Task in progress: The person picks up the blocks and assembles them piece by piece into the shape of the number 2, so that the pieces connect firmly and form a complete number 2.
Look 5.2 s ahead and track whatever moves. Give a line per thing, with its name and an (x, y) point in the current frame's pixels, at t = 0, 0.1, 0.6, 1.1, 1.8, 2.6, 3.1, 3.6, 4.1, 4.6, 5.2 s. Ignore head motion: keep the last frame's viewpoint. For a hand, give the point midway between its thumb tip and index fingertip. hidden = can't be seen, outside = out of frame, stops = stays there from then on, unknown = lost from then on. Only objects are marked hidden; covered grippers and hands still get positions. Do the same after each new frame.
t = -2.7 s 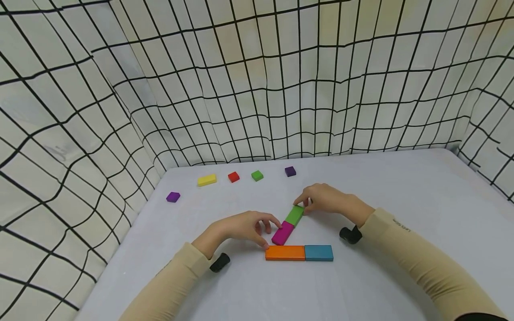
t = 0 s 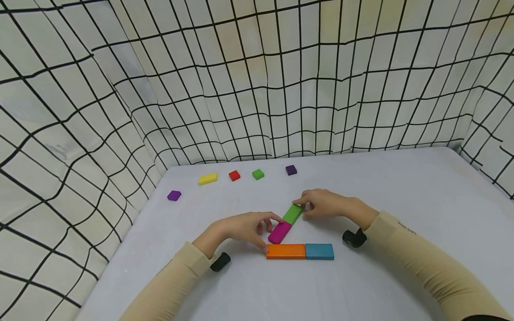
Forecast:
small dark purple block: (291, 169) (291, 169) (291, 169) (291, 169) (291, 169) (290, 170) (293, 172) (296, 172) (298, 175) (299, 187) (300, 195)
right hand: (287, 211) (287, 211) (288, 206) (293, 183) (286, 169) (284, 170) (286, 171) (290, 172) (291, 175) (292, 187) (293, 196)

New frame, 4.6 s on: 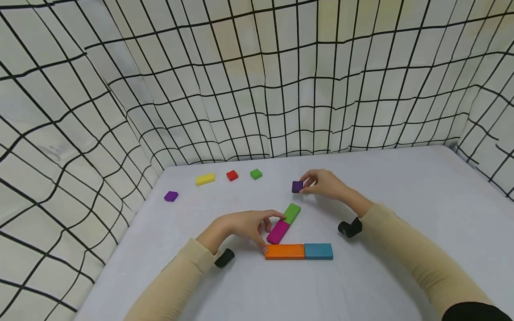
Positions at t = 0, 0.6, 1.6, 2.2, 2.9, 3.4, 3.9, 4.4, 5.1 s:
small dark purple block: (297, 186) (298, 195) (297, 199) stops
right hand: (291, 187) (291, 195) (290, 199) (290, 200) (290, 197) (293, 195) (297, 216) (290, 235) (284, 237)

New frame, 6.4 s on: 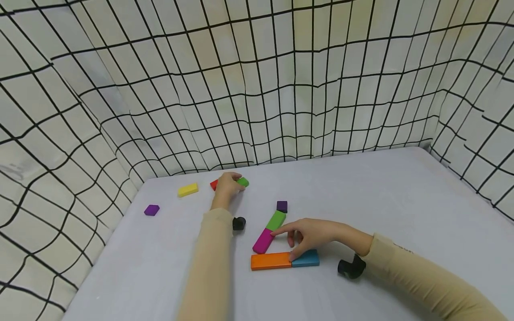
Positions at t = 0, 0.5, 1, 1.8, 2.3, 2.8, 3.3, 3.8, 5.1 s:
small green block: (243, 182) (246, 176) (254, 173) (265, 177) (273, 183) (275, 186) (278, 190) (278, 194) (281, 195)
left hand: (233, 182) (236, 175) (245, 173) (256, 177) (264, 182) (266, 186) (269, 191) stops

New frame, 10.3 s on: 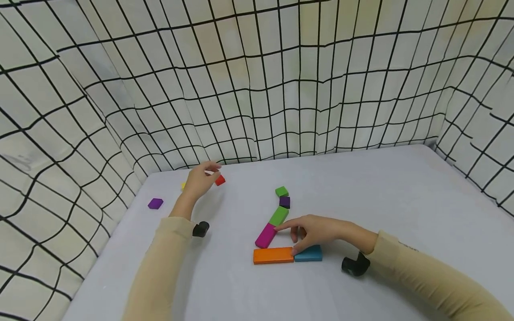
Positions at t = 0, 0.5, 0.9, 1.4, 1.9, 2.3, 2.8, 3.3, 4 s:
small red block: (220, 180) (220, 180) (220, 180) (220, 178) (220, 180) (221, 180) (225, 175) (234, 173) (256, 172)
left hand: (210, 170) (207, 174) (207, 176) (211, 177) (210, 179) (210, 180) (215, 176) (224, 172) (246, 172)
right hand: (274, 241) (275, 242) (285, 252) (286, 254) (287, 254) (285, 255) (284, 256) stops

